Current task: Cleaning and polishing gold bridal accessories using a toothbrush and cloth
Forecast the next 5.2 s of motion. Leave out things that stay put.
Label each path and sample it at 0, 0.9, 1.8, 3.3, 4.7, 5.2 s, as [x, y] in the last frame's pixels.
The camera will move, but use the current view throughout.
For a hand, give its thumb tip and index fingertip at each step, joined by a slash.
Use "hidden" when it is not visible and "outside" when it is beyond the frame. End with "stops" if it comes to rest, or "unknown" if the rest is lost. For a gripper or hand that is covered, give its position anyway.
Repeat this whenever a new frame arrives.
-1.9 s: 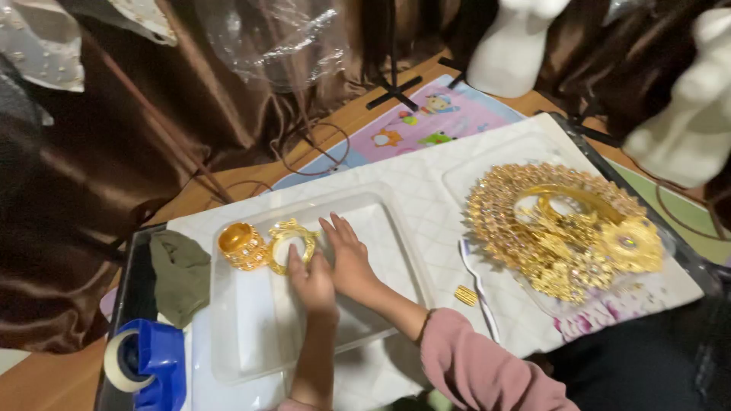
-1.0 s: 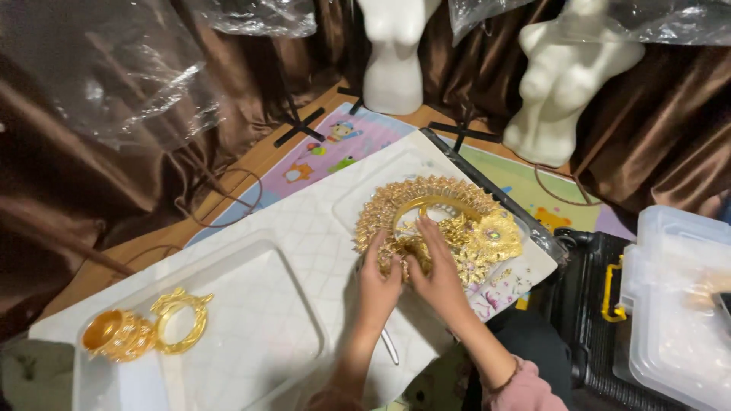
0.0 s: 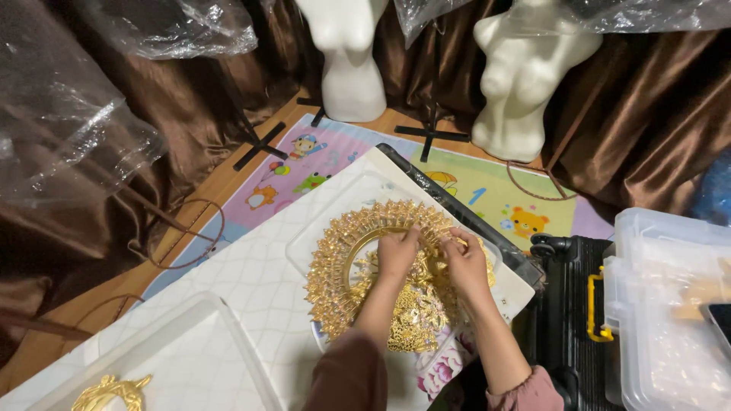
large hinged gold bangle: hidden hidden [504, 207] [467, 218] [445, 239] [362, 276]
spiked gold bridal crown: [375, 253] [405, 239] [422, 220] [281, 351] stops
left hand: [417, 227]/[421, 242] [444, 222]/[440, 238] [450, 217]/[451, 229] [441, 215]/[428, 220] [428, 253]/[417, 234] [348, 298]/[343, 267]
right hand: [446, 241]/[452, 231] [462, 248]/[477, 236] [491, 211]/[505, 216] [516, 225]/[518, 221] [483, 255]/[485, 222] [401, 284]/[401, 257]

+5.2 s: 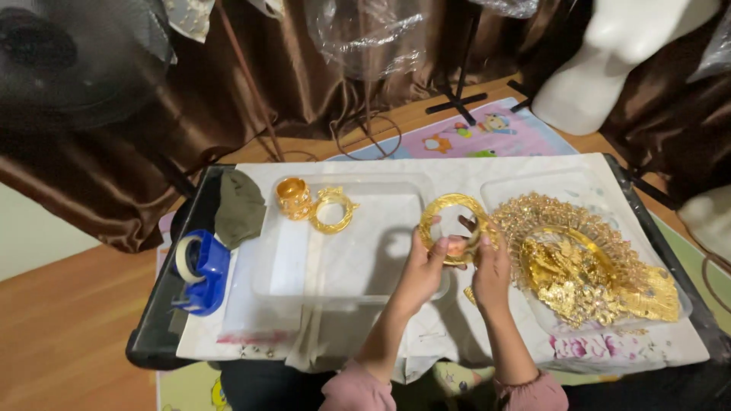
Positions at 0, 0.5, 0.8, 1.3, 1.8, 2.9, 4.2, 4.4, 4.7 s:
large hinged gold bangle: [453, 228] [368, 234] [363, 240] [345, 244] [335, 259] [332, 274] [293, 274] [290, 279] [283, 284]
purple and white toothbrush: [457, 300] [457, 300] [425, 276] [418, 258] [379, 234] [371, 230] [380, 256] [373, 285] [371, 283]
left hand: [446, 241]/[437, 219] [366, 253]/[353, 236] [361, 257]/[349, 242] [344, 262]/[335, 256] [308, 270]/[320, 266] [326, 272]/[299, 279] [303, 244]/[322, 243] [313, 247]/[329, 249] [317, 245]/[331, 255]
right hand: [488, 239]/[486, 219] [451, 268]/[458, 276] [427, 294]/[437, 290] [428, 282]/[428, 289] [372, 263]/[375, 261] [362, 257]/[356, 265] [396, 259]/[394, 291] [387, 280]/[407, 308] [386, 277]/[413, 305]

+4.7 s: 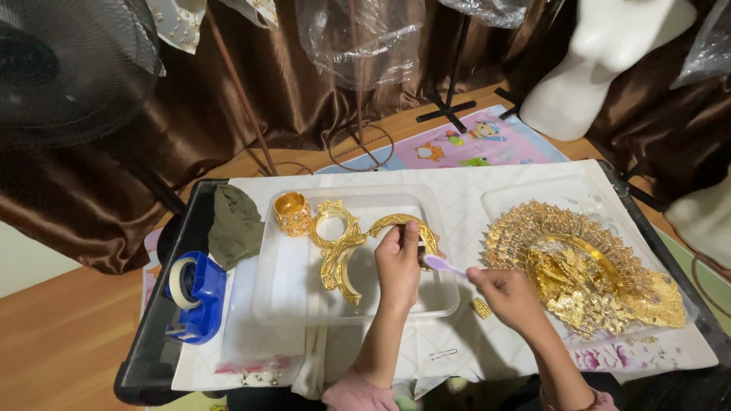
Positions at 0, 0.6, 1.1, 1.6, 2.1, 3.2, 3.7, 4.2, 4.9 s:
purple and white toothbrush: [453, 271] [467, 276] [452, 268] [450, 266] [463, 248] [453, 264] [455, 258] [452, 265] [461, 254]
left hand: [416, 218]/[424, 232] [405, 223]/[415, 231] [404, 222]/[418, 233] [406, 213]/[418, 225] [405, 209]/[413, 220] [408, 214]/[420, 226] [410, 216]/[420, 234] [412, 214]/[422, 236] [419, 218]/[427, 241]
right hand: [468, 270]/[489, 305] [481, 277]/[494, 311] [468, 267]/[493, 302] [466, 267]/[492, 303] [474, 249]/[490, 290] [467, 259]/[487, 297] [468, 248]/[491, 289] [463, 255]/[487, 291] [474, 243]/[499, 284]

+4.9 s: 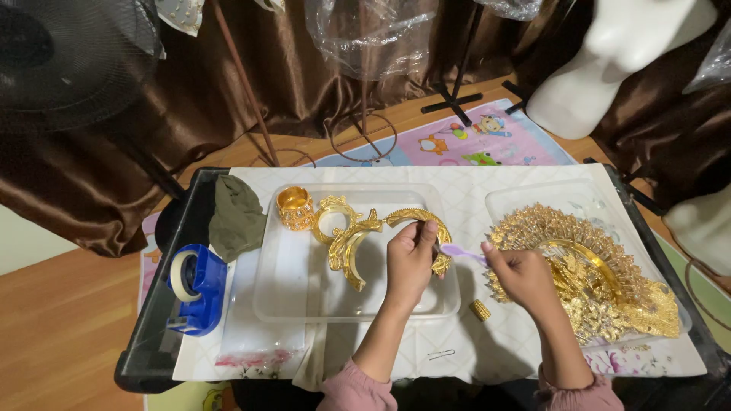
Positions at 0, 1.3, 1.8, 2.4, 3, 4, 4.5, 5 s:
large hinged gold bangle: [386, 240] [385, 244] [385, 246] [389, 248] [388, 248] [392, 244] [401, 248] [397, 249]
purple and white toothbrush: [471, 256] [468, 275] [481, 267] [472, 269] [472, 263] [480, 248] [477, 232] [474, 244]
left hand: [431, 218]/[438, 242] [428, 222]/[436, 244] [429, 224]/[435, 244] [426, 224]/[432, 248] [428, 226]/[435, 250] [435, 222]/[442, 248] [443, 232]/[447, 245] [391, 225]/[419, 218]
right hand: [485, 245]/[508, 288] [484, 264]/[488, 287] [493, 258]/[508, 297] [484, 259]/[505, 295] [483, 251]/[508, 286] [493, 240]/[517, 280] [453, 257]/[462, 276] [446, 267]/[448, 296]

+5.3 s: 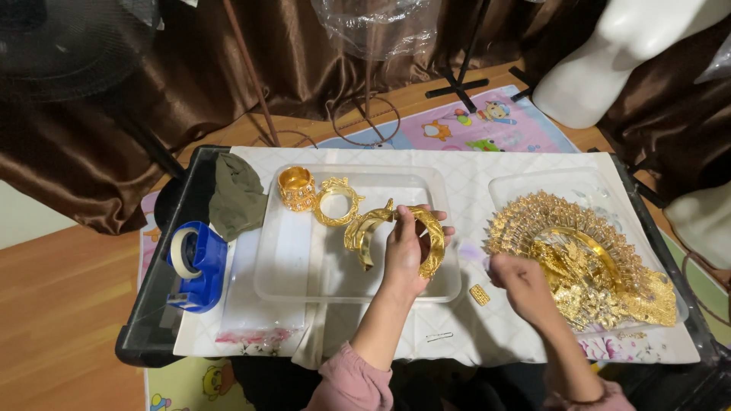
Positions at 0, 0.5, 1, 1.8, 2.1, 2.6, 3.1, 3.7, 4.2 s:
purple and white toothbrush: [480, 258] [459, 271] [477, 253] [461, 267] [471, 246] [466, 254] [476, 248] [474, 253] [470, 258]
left hand: [397, 206]/[425, 208] [404, 207]/[429, 213] [407, 211]/[433, 216] [395, 208]/[421, 209] [399, 209]/[428, 212] [404, 209]/[431, 215] [413, 193]/[440, 201] [409, 195]/[435, 201] [409, 200]/[434, 206]
right hand: [492, 258]/[494, 287] [478, 267]/[492, 289] [490, 253]/[501, 276] [480, 265]/[493, 285] [490, 243]/[502, 269] [485, 248]/[495, 271] [493, 242]/[500, 266] [491, 246]/[490, 262] [492, 250]/[491, 269]

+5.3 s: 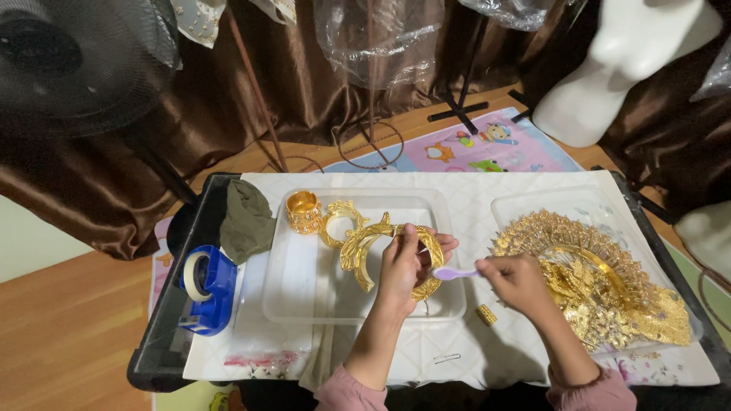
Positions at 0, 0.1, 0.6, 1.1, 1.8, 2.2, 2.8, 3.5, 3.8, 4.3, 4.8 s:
large hinged gold bangle: [392, 256] [391, 256] [390, 262] [392, 265] [400, 272] [401, 274] [407, 273] [408, 271] [408, 276] [406, 272] [420, 267]
purple and white toothbrush: [466, 274] [465, 266] [460, 262] [460, 257] [465, 253] [457, 264] [495, 264] [472, 307] [476, 284] [461, 291] [485, 288]
left hand: [404, 225]/[429, 231] [403, 225]/[427, 230] [406, 229]/[426, 233] [412, 230]/[430, 239] [417, 239]/[438, 250] [419, 245]/[433, 258] [420, 250]/[447, 229] [424, 251]/[441, 243] [426, 255]/[445, 251] [421, 252]/[440, 249] [435, 245]/[455, 242]
right hand: [477, 262]/[482, 283] [478, 255]/[484, 281] [474, 255]/[478, 272] [476, 252]/[482, 273] [482, 248]/[487, 270] [440, 283]/[443, 288] [457, 285]/[452, 308] [485, 304]/[485, 329] [495, 284]/[505, 309] [475, 289]/[495, 311] [493, 284]/[507, 309]

